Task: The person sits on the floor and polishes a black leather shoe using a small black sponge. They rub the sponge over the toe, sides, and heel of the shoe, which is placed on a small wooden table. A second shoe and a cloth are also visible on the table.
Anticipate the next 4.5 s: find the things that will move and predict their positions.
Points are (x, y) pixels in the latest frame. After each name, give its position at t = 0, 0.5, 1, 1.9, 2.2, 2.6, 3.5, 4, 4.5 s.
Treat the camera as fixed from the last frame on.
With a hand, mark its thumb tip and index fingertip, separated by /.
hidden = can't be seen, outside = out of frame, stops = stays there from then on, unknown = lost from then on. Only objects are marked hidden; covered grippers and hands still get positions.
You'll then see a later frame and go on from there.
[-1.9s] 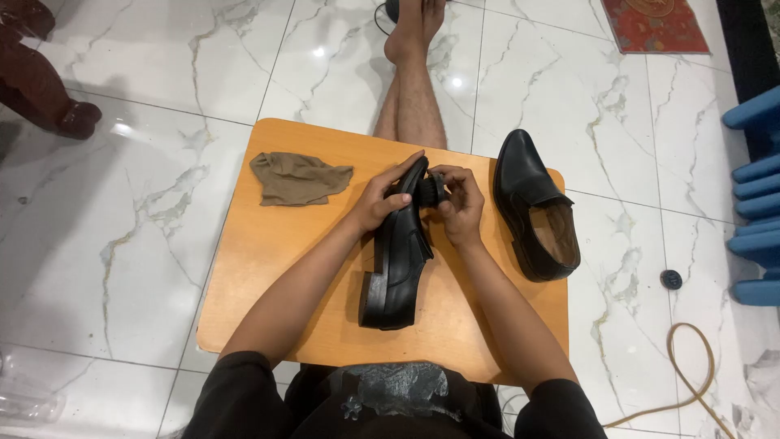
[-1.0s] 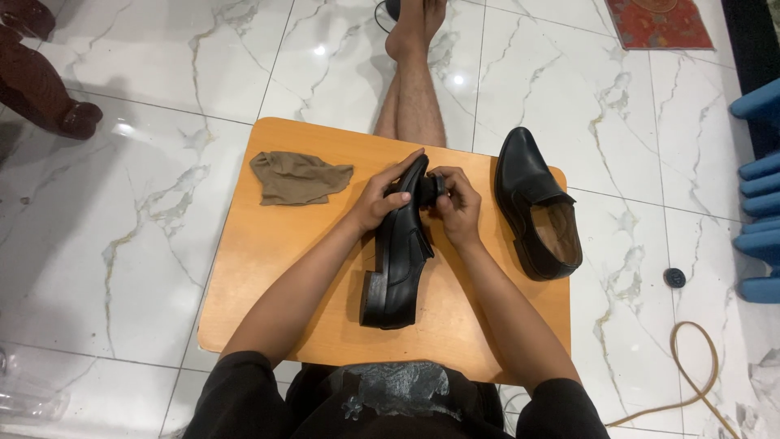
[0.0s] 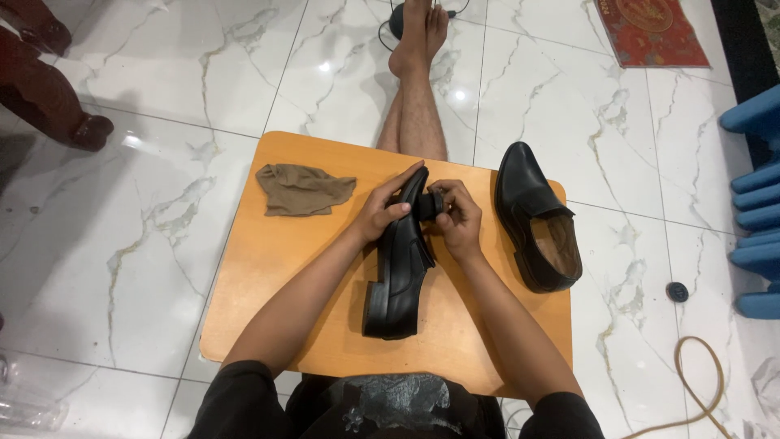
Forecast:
left hand: (410, 207)/(420, 161) (403, 194)/(415, 167) (404, 193)/(413, 166) (395, 189)/(405, 158) (398, 190)/(406, 159) (398, 188)/(405, 157) (404, 191)/(408, 156) stops
right hand: (438, 218)/(444, 214) (429, 208)/(442, 215) (431, 222)/(441, 216) (439, 222)/(437, 221) (438, 222)/(437, 221) (437, 225)/(440, 223) (435, 214)/(438, 214) (434, 211)/(440, 211) (429, 207)/(438, 173)

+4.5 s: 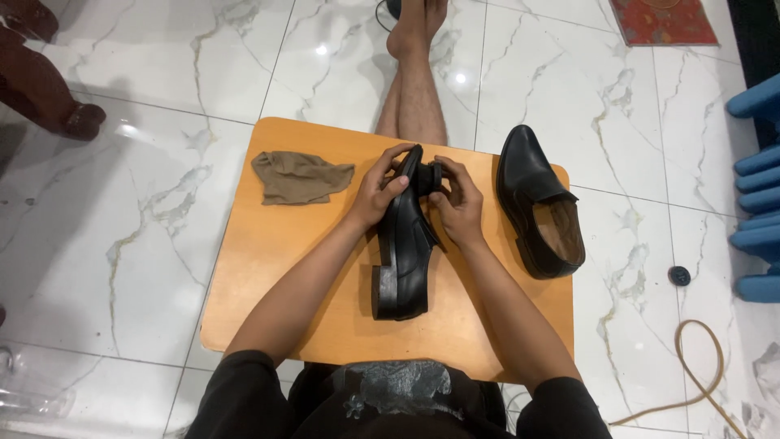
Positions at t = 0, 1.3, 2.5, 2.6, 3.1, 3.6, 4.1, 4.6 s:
black leather shoe: (402, 239) (403, 238) (378, 241) (368, 262) (376, 240) (367, 265) (372, 248) (383, 237)
small black polishing sponge: (429, 178) (435, 167) (373, 260) (382, 244) (365, 269) (377, 253) (371, 266) (358, 293)
left hand: (405, 176)/(409, 144) (408, 177)/(417, 146) (410, 174)/(433, 160) (411, 180)/(434, 167) stops
right hand: (429, 191)/(438, 156) (433, 180)/(445, 148) (371, 301)/(351, 267) (373, 276)/(358, 243) (345, 305)/(340, 267) (360, 281)/(356, 244) (352, 297)/(350, 257) (340, 328)/(337, 292)

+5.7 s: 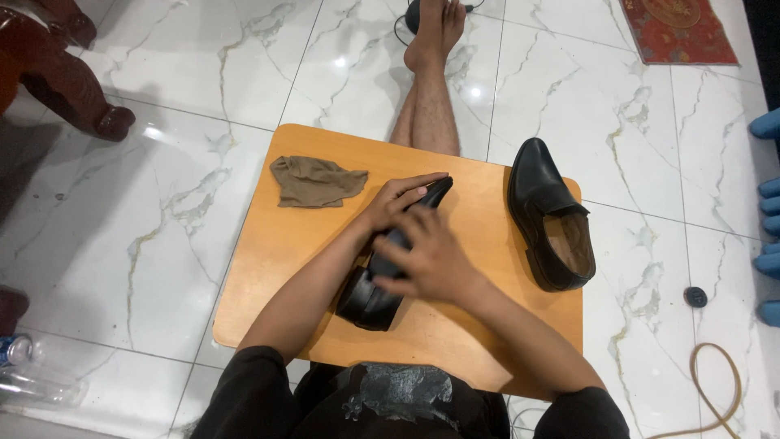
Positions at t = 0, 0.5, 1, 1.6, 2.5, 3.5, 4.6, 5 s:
black leather shoe: (379, 267) (395, 238) (383, 259) (387, 249) (389, 256) (382, 262) (394, 255) (393, 251)
small black polishing sponge: (390, 252) (367, 285) (400, 235) (380, 271) (408, 221) (389, 255) (441, 195) (433, 198)
left hand: (426, 190)/(448, 173) (420, 184)/(445, 167) (421, 187)/(442, 170) (416, 182)/(440, 163) (420, 181)/(440, 163) (415, 187)/(440, 168) (408, 184)/(433, 161) (405, 185)/(429, 158)
right hand: (370, 277)/(374, 240) (348, 316)/(346, 279) (376, 258)/(384, 222) (361, 299)/(356, 262) (384, 247)/(394, 206) (368, 280)/(372, 244) (439, 213)/(448, 180) (422, 224)/(443, 175)

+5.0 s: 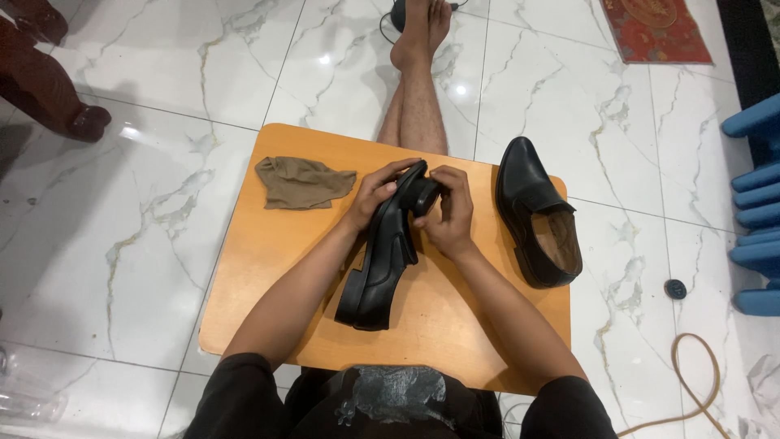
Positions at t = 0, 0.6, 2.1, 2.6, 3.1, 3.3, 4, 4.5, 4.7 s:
small black polishing sponge: (423, 196) (434, 184) (441, 172) (438, 176) (439, 176) (442, 173) (448, 171) (446, 172) (438, 175)
right hand: (412, 222)/(432, 173) (429, 207)/(440, 159) (460, 178)/(448, 150) (456, 180)/(444, 154) (455, 180)/(442, 155) (452, 179)/(444, 149) (469, 178)/(453, 144) (464, 176)/(448, 145) (455, 178)/(442, 154)

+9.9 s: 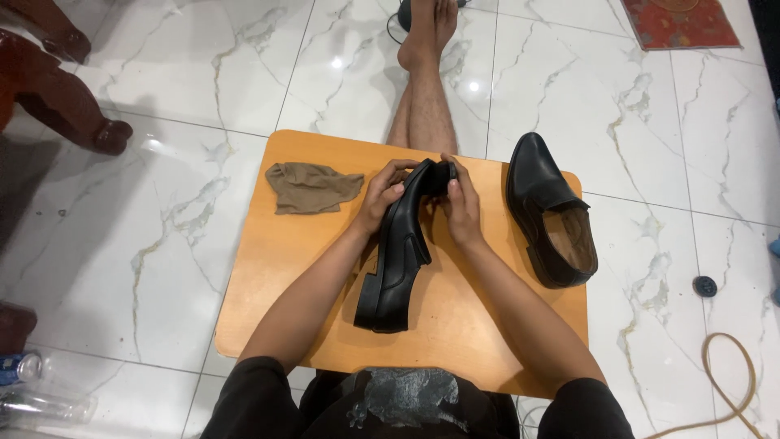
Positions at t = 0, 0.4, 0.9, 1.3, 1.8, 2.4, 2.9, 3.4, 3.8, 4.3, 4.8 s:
black leather shoe: (399, 250) (402, 249) (395, 229) (393, 225) (393, 224) (393, 226) (393, 226) (395, 228) stops
small black polishing sponge: (440, 178) (440, 174) (430, 182) (422, 186) (420, 190) (421, 190) (422, 190) (423, 188) (423, 189) (422, 193) (425, 184)
left hand: (402, 182)/(420, 160) (402, 193)/(422, 158) (387, 181)/(401, 160) (380, 175)/(394, 154) (382, 175)/(396, 154) (384, 176)/(398, 155) (385, 177)/(399, 155) (387, 178)/(402, 157) (389, 177)/(404, 154) (396, 178)/(408, 155) (398, 180)/(411, 157)
right hand: (455, 183)/(445, 158) (451, 181)/(449, 151) (430, 192)/(437, 157) (426, 196)/(428, 164) (426, 197)/(424, 167) (425, 201)/(427, 168) (423, 203)/(427, 166) (422, 202)/(430, 168) (419, 205)/(427, 166) (420, 211)/(427, 166) (421, 200)/(432, 160)

